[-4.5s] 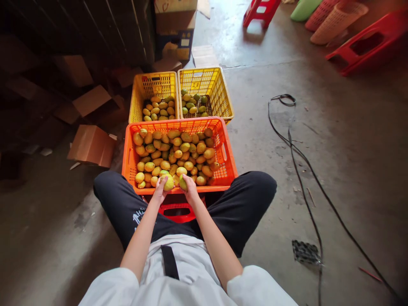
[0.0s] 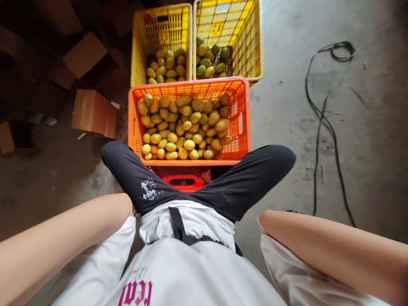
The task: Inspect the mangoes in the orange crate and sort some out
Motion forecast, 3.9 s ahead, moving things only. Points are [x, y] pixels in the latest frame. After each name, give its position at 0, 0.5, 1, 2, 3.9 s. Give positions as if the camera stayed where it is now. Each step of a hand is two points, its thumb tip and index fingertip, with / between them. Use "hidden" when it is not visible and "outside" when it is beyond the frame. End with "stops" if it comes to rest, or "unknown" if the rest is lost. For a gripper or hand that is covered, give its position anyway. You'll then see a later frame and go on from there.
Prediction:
round yellow mango: hidden hidden hidden [165, 135] [171, 159]
oval yellow mango: hidden hidden hidden [184, 131] [190, 156]

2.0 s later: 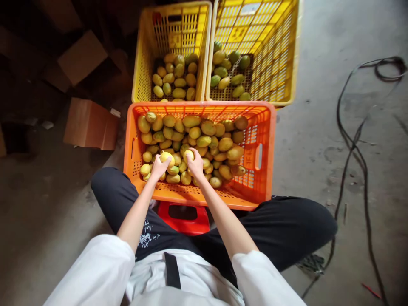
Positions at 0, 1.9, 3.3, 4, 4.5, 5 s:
round yellow mango: [167, 159] [171, 191] [168, 190] stops
oval yellow mango: [189, 156] [194, 196] [194, 193] [196, 196] [195, 197] [193, 197]
left hand: [169, 158]/[164, 158] [168, 184]/[168, 181] [163, 182]/[170, 180] [159, 182]/[165, 178] [157, 181]/[162, 177] [159, 181]/[167, 178]
right hand: [188, 153]/[187, 149] [194, 186]/[192, 184] [188, 189]/[195, 183] [201, 185]/[196, 186] [193, 185]/[196, 184] [193, 187]/[192, 184]

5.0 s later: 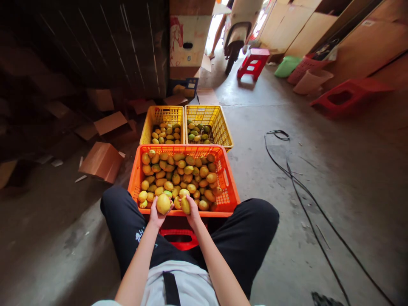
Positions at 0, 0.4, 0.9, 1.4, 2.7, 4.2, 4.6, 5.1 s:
left hand: [158, 196]/[164, 194] [162, 196]/[165, 196] [158, 196]/[164, 194] [161, 195]/[165, 194] [165, 196]/[166, 197] [162, 196]/[167, 197] [166, 196]/[165, 197] [167, 196]/[164, 197]
right hand: [185, 194]/[184, 197] [182, 196]/[185, 196] [190, 192]/[185, 194] [183, 195]/[187, 195] [189, 191]/[183, 197] [189, 192]/[184, 197] [183, 194]/[181, 196] [178, 198]/[184, 196]

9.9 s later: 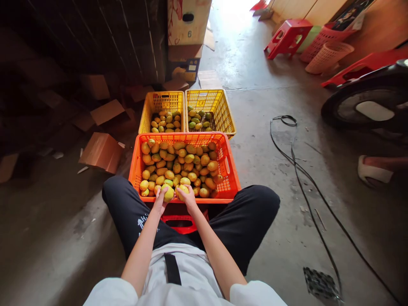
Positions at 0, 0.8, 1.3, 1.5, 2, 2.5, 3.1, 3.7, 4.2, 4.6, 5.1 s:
left hand: [168, 186]/[165, 186] [161, 183]/[166, 185] [169, 185]/[166, 186] [170, 187]/[167, 186] [163, 184]/[170, 187] [163, 185]/[167, 186] [166, 187]/[168, 188] [164, 185]/[170, 188] [168, 185]/[167, 187] [165, 184]/[168, 185] [160, 183]/[169, 187]
right hand: [176, 187]/[183, 187] [184, 183]/[183, 187] [176, 187]/[182, 187] [176, 187]/[182, 187] [186, 182]/[181, 185] [177, 186]/[181, 186] [182, 184]/[183, 185] [187, 181]/[183, 187] [179, 185]/[183, 184] [179, 187]/[180, 186] [185, 182]/[181, 187]

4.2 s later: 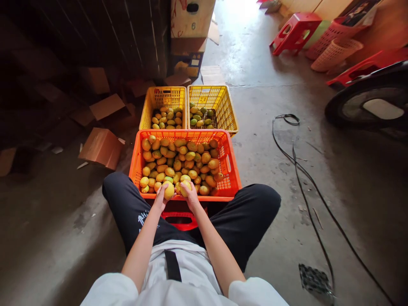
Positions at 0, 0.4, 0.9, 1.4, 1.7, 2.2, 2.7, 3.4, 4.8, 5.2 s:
left hand: [169, 182]/[168, 184] [165, 181]/[168, 182] [161, 180]/[169, 184] [171, 183]/[166, 184] [168, 181]/[166, 183] [161, 182]/[170, 184] [165, 181]/[168, 183] [169, 184]/[168, 185] [164, 181]/[166, 182] [161, 182]/[167, 181]

